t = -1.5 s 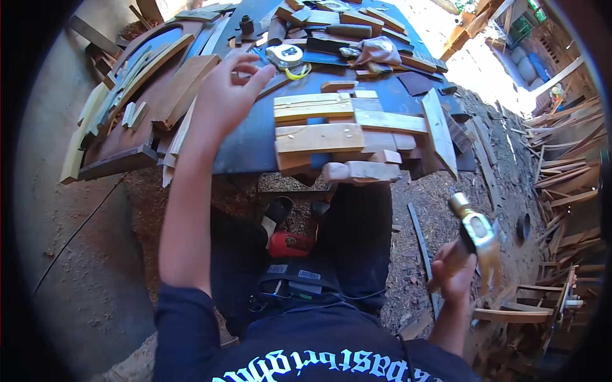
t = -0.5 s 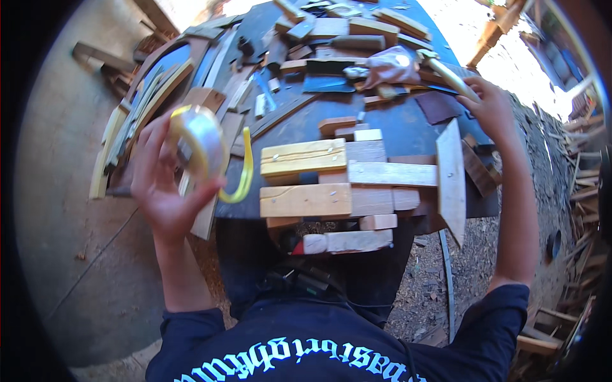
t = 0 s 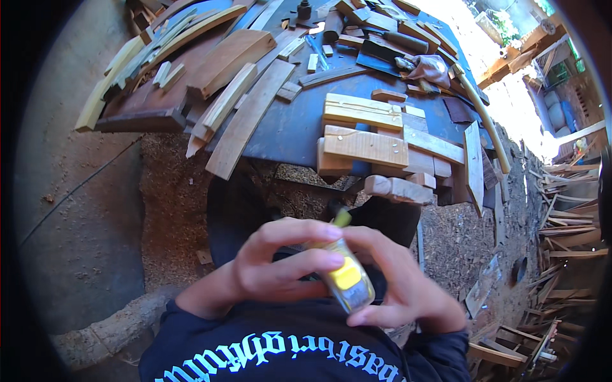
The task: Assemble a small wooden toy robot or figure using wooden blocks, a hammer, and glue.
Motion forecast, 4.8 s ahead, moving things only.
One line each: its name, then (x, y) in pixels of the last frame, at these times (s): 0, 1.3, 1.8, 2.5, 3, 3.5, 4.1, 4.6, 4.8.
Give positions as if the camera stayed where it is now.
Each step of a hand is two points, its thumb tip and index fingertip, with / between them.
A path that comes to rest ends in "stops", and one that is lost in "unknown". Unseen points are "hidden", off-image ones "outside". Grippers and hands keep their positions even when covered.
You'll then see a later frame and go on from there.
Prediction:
yellow tape measure: (344, 275) (321, 218) (309, 216) (317, 191) (309, 182) (303, 196) (307, 199) (305, 195) (302, 196)
left hand: (336, 275)/(336, 250) (315, 109)/(328, 99) (321, 108)/(332, 94) (322, 113)/(332, 100) (318, 109)/(330, 96) stops
right hand: (339, 324)/(338, 233) (298, 228)/(335, 213) (284, 233)/(323, 206) (302, 214)/(317, 227) (292, 191)/(323, 176) (310, 198)/(324, 176) (320, 208)/(363, 182) unknown

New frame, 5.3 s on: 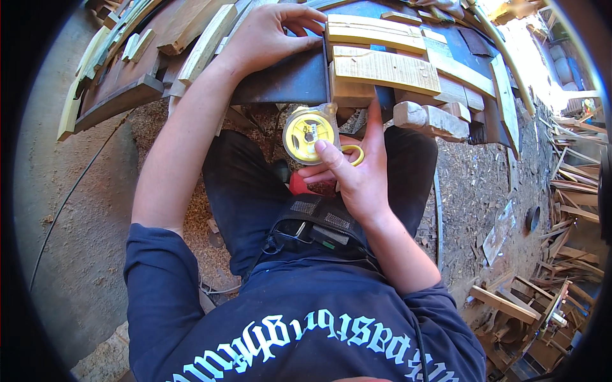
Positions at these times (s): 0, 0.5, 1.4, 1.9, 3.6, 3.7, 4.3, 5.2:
left hand: (313, 41)/(322, 24) (314, 42)/(322, 24) (312, 43)/(322, 25) (320, 53)/(332, 26) (314, 38)/(324, 26) (315, 39)/(325, 27) (329, 64)/(331, 28) (326, 65)/(333, 27)

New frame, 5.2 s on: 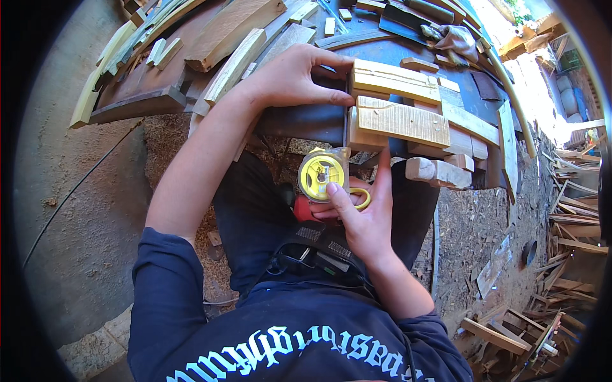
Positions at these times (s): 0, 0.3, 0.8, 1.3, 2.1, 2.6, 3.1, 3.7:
yellow tape measure: (323, 175) (321, 176) (321, 175) (332, 174) (342, 165) (338, 175) (485, 143) (378, 13)
left hand: (346, 104)/(356, 66) (336, 107)/(354, 65) (340, 112)/(355, 64) (343, 106)/(362, 74) (336, 96)/(365, 70) (337, 68)/(358, 32) (319, 64)/(326, 36) (359, 166)/(357, 103)
right hand: (331, 187)/(383, 146) (330, 188)/(383, 145) (331, 186)/(384, 145) (336, 184)/(389, 144) (341, 179)/(394, 138) (335, 195)/(402, 137) (496, 162)/(531, 101) (447, 65)/(446, 33)

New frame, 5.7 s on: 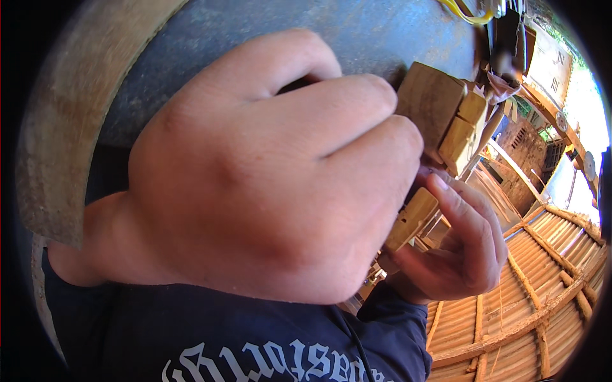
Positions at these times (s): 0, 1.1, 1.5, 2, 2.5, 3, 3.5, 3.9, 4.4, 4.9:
yellowish wooden plank with nails: (411, 220) (400, 199) (372, 174) (355, 160) (356, 159) (362, 157) (353, 152) (355, 153) (382, 166) (375, 167)
left hand: (359, 191)/(394, 147) (304, 177)/(368, 122) (296, 176)/(347, 54) (274, 140)/(338, 44) (271, 134)/(339, 44) (282, 135)/(339, 44) (278, 132)/(334, 40) (300, 141)/(331, 47) (322, 152)/(335, 60) (323, 150)/(318, 62)
right hand: (372, 236)/(431, 180) (376, 205)/(411, 164) (356, 199)/(395, 149) (351, 190)/(388, 135) (361, 183)/(386, 133) (356, 184)/(391, 133) (355, 184)/(376, 158) (350, 187)/(377, 142) (379, 192)/(404, 160) (376, 190)/(399, 174)

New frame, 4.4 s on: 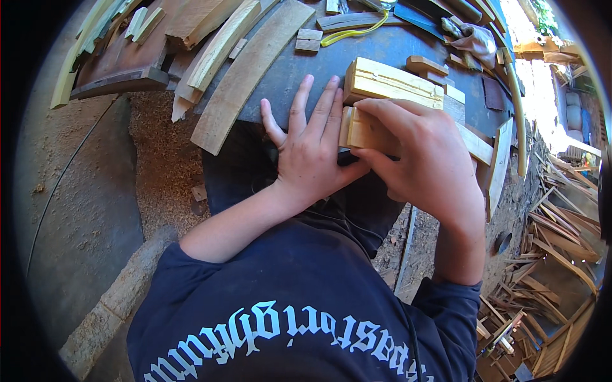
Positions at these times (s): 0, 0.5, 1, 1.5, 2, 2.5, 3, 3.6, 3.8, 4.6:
thin dark wooden strip: (356, 20) (356, 20) (356, 20) (356, 20) (356, 20) (368, 22) (280, 54) (338, 107) stops
left hand: (366, 157)/(337, 94) (366, 156)/(330, 99) (354, 151)/(347, 106) (359, 152)/(348, 110) (323, 150)/(336, 94) (348, 28)/(342, 9) (237, 108)/(255, 115) (329, 177)/(328, 114) stops
right hand: (375, 146)/(372, 116) (371, 144)/(379, 128) (371, 156)/(365, 117) (370, 154)/(366, 106) (363, 159)/(358, 105) (411, 187)/(432, 158) (399, 182)/(415, 160) (381, 162)/(383, 132) (382, 158)/(382, 133) (383, 154)/(384, 133)

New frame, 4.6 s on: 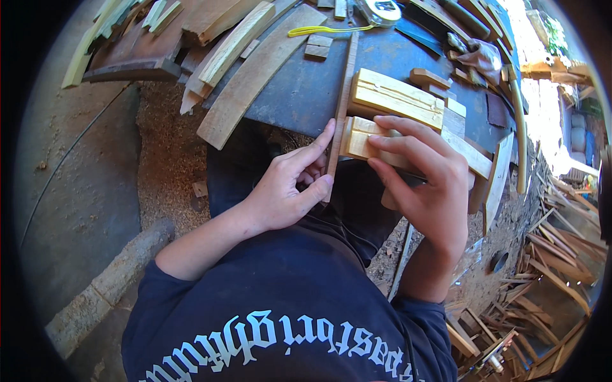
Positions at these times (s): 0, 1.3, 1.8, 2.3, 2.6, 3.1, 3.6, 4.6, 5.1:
claw hammer with wooden handle: (520, 122) (520, 122) (516, 97) (462, 213) (413, 220) (420, 219) (462, 241) (407, 218) (412, 223)
thin dark wooden strip: (342, 110) (333, 53) (333, 53) (333, 53) (333, 53) (333, 53) hidden hidden hidden
yellowish wooden plank with nails: (382, 145) (395, 145) stops
left hand: (327, 182)/(330, 123) (340, 144)/(345, 104) (353, 152)/(359, 110) (359, 152)/(362, 112) (369, 147)/(372, 102) (374, 147)/(374, 103) (375, 150)/(375, 104) (372, 152)/(371, 107) (365, 143)/(370, 100)
right hand: (382, 160)/(383, 139) (451, 127)/(449, 103) (509, 104)/(516, 95) (453, 239)/(475, 182) (410, 235)/(439, 175) (413, 220)/(441, 166) (448, 248)/(505, 191) (401, 218)/(433, 167) (410, 230)/(454, 185)

